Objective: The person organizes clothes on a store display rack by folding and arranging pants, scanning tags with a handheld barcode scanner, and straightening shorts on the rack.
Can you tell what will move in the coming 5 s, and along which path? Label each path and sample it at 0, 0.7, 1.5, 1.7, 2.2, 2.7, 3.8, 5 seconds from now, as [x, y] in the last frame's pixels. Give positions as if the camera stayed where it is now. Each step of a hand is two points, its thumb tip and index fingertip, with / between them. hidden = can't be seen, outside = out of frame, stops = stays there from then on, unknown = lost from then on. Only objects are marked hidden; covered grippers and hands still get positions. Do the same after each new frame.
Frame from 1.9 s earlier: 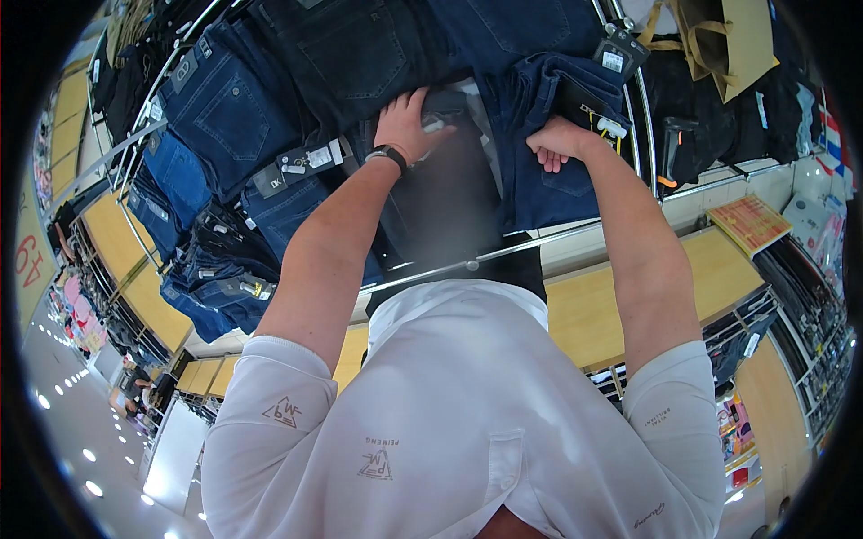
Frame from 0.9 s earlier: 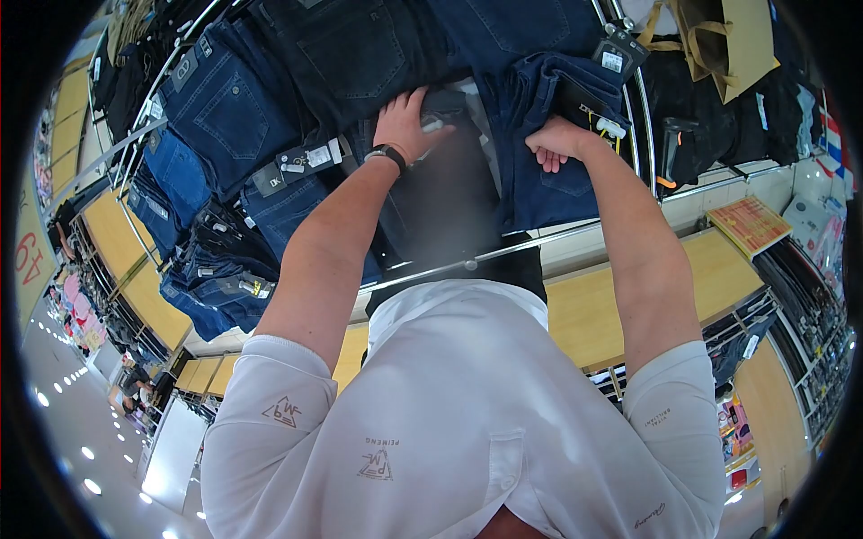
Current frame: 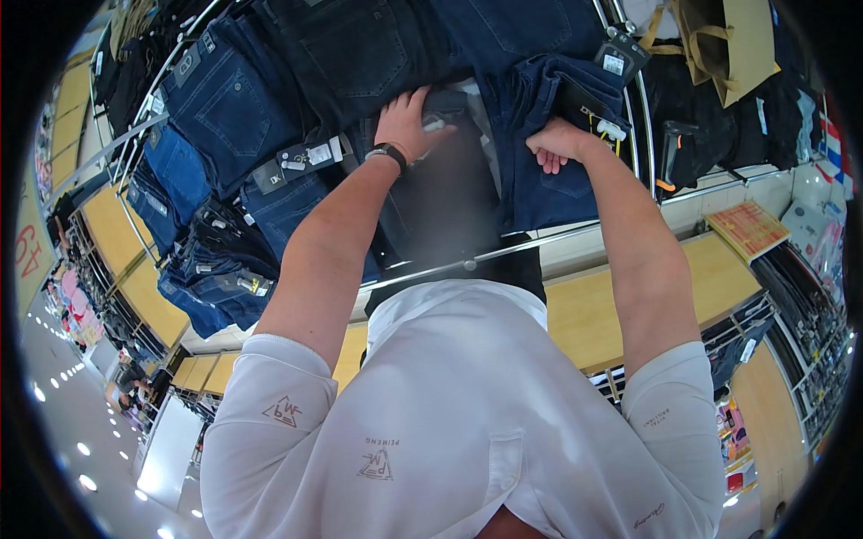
folded black jeans: [434, 186] [434, 186] [438, 186] [438, 190] [430, 205] [425, 203] [420, 179] [425, 175]
left hand: [450, 127]/[425, 85] [447, 132]/[417, 88] [394, 146]/[381, 117] [393, 154]/[382, 127] [379, 169]/[373, 151] [372, 153]/[367, 136] [377, 145]/[362, 131] [400, 210]/[404, 210]
right hand: [535, 150]/[541, 158] [535, 150]/[541, 159] [484, 133]/[486, 127] [457, 128]/[455, 107] [452, 153]/[449, 129] [440, 131]/[435, 111] [446, 182]/[457, 149] [456, 191]/[470, 187]

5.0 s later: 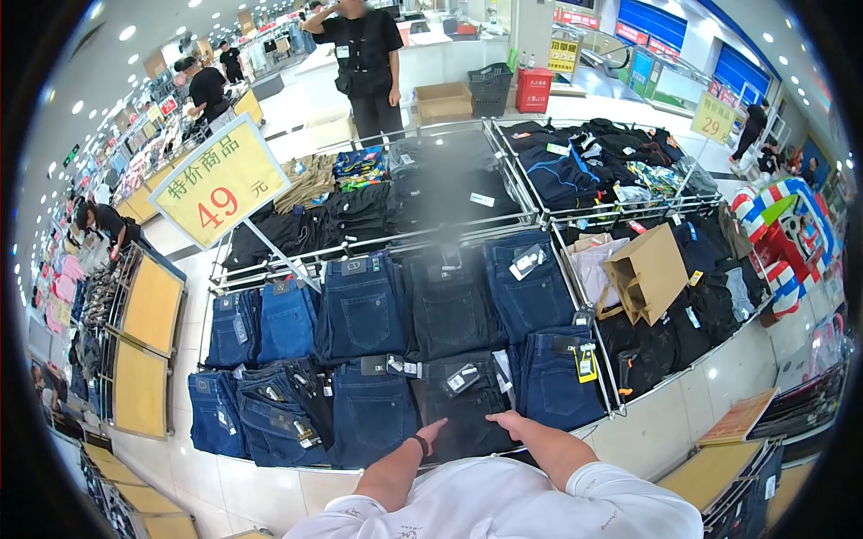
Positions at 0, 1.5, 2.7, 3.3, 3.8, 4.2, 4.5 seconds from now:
left hand: [449, 420]/[445, 429] [447, 444]/[438, 438] [457, 450]/[457, 443] [464, 442]/[460, 434] [456, 449]/[450, 444] [494, 432]/[488, 428] [494, 439]/[492, 431]
right hand: [486, 417]/[494, 421] [491, 435]/[491, 430] [495, 431]/[496, 424] [498, 424]/[493, 427] [495, 428]/[493, 423] [496, 413]/[486, 420] [486, 423]/[482, 430]

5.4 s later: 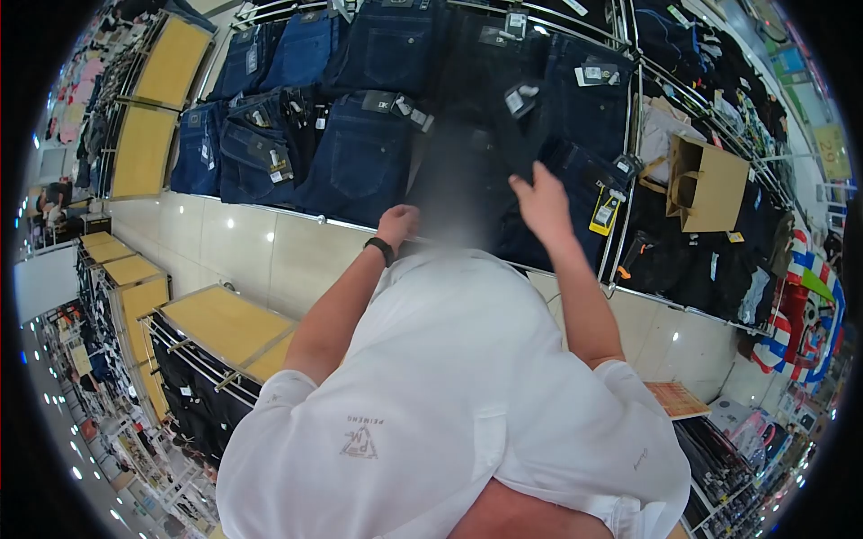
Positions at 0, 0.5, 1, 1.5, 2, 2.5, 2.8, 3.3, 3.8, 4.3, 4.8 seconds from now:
folded black jeans: [483, 155] [455, 169] [458, 169] [466, 179] [469, 169] [461, 181] [459, 179] [456, 178] [459, 176] [461, 179] [467, 183]
left hand: [416, 210]/[418, 211] [458, 195]/[453, 207] [455, 209]/[444, 193] [423, 200]/[417, 177] [427, 210]/[419, 196] [418, 211]/[409, 200] [421, 223]/[410, 209] [416, 229]/[403, 214] [423, 188]/[413, 176] [427, 176]/[427, 170] [438, 174]/[427, 164]
right hand: [512, 176]/[525, 171] [454, 212]/[467, 208] [478, 211]/[481, 206] [481, 220]/[486, 211] [467, 207]/[468, 194] [480, 227]/[485, 218] [481, 226]/[487, 218] [484, 227]/[486, 208] [494, 192]/[511, 172] [485, 158]/[500, 160] [506, 165]/[521, 161]

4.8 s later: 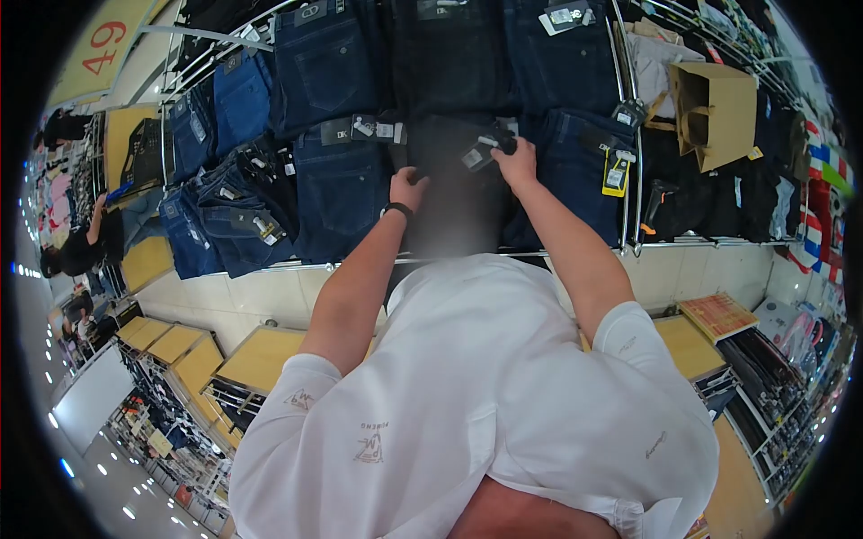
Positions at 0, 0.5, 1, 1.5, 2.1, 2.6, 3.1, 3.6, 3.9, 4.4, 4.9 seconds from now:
black and orange barcode scanner: [654, 202] [654, 202] [654, 202] [654, 202] [654, 202] [654, 202] [654, 202] [654, 202] [654, 202] [654, 205] [645, 187]
left hand: [427, 179]/[412, 170] [428, 211]/[418, 201] [425, 219]/[411, 211] [424, 231]/[410, 219] [444, 244]/[435, 239] [441, 273]/[431, 248] [440, 277]/[429, 253] [432, 267]/[424, 244] [435, 275]/[428, 248] [435, 274]/[428, 251] [457, 263]/[445, 247]
right hand: [495, 150]/[510, 139] [487, 158]/[497, 142] [477, 144]/[492, 120] [485, 194]/[499, 175] [476, 254]/[479, 247] [489, 261]/[481, 248] [496, 262]/[487, 246] [503, 267]/[494, 254] [506, 284]/[503, 261] [642, 248]/[658, 243] [647, 214]/[661, 212]

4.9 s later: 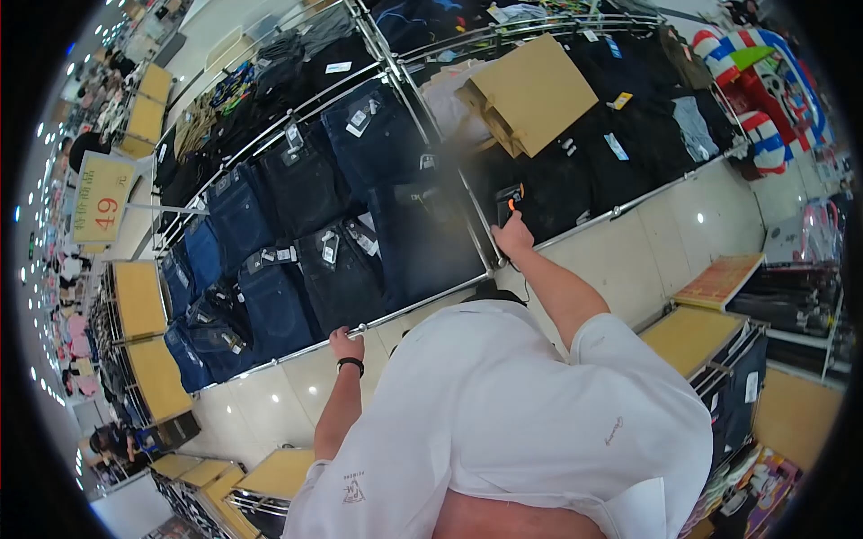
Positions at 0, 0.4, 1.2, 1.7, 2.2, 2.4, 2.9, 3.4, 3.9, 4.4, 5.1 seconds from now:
black and orange barcode scanner: [507, 206] [515, 201] [506, 252] [510, 265] [500, 272] [497, 269] [495, 230] [514, 232] [491, 232] [483, 241] [451, 260]
left hand: [358, 338]/[346, 327] [372, 330]/[357, 321] [397, 279]/[386, 277] [404, 287]/[395, 287] [399, 288]/[391, 287] [393, 287]/[383, 283] [592, 403]/[616, 383] [708, 341]/[749, 341] [636, 400]/[683, 377] [438, 275]/[438, 264] [425, 355]/[424, 352]
right hand: [495, 228]/[516, 218] [508, 213]/[525, 197] [500, 274]/[498, 253] [496, 292]/[501, 265] [490, 304]/[485, 280] [487, 299]/[483, 273] [502, 259]/[491, 230] [528, 246]/[516, 224] [506, 252]/[490, 231] [499, 270]/[480, 248] [457, 298]/[445, 272]

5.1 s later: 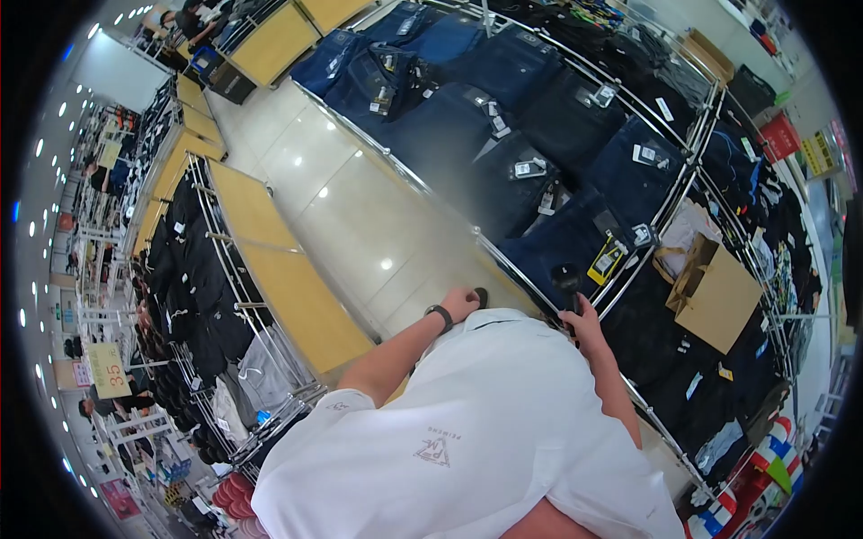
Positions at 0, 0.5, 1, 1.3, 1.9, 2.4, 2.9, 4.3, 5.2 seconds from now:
black and orange barcode scanner: [570, 290] [519, 256] [405, 252] [323, 226] [251, 188] [258, 116] [281, 85] [279, 70] [282, 70]
dark blue jeans with tags: [365, 94] [365, 94] [365, 94] [365, 94] [362, 99] [359, 93] [362, 70] [342, 74] [358, 70]
left hand: [476, 303]/[476, 299] [465, 277]/[466, 277] [415, 244]/[428, 241] [337, 221]/[338, 223] [265, 184]/[264, 186] [270, 116]/[267, 115] [290, 86]/[289, 86] [284, 74]/[283, 75] [288, 73]/[288, 75]
right hand: [560, 314]/[570, 292] [511, 280]/[524, 261] [420, 271]/[409, 234] [382, 210]/[385, 202] [371, 102]/[390, 84] [366, 92]/[377, 80] [377, 53]/[382, 34] [340, 65]/[337, 60] [374, 36]/[387, 28]

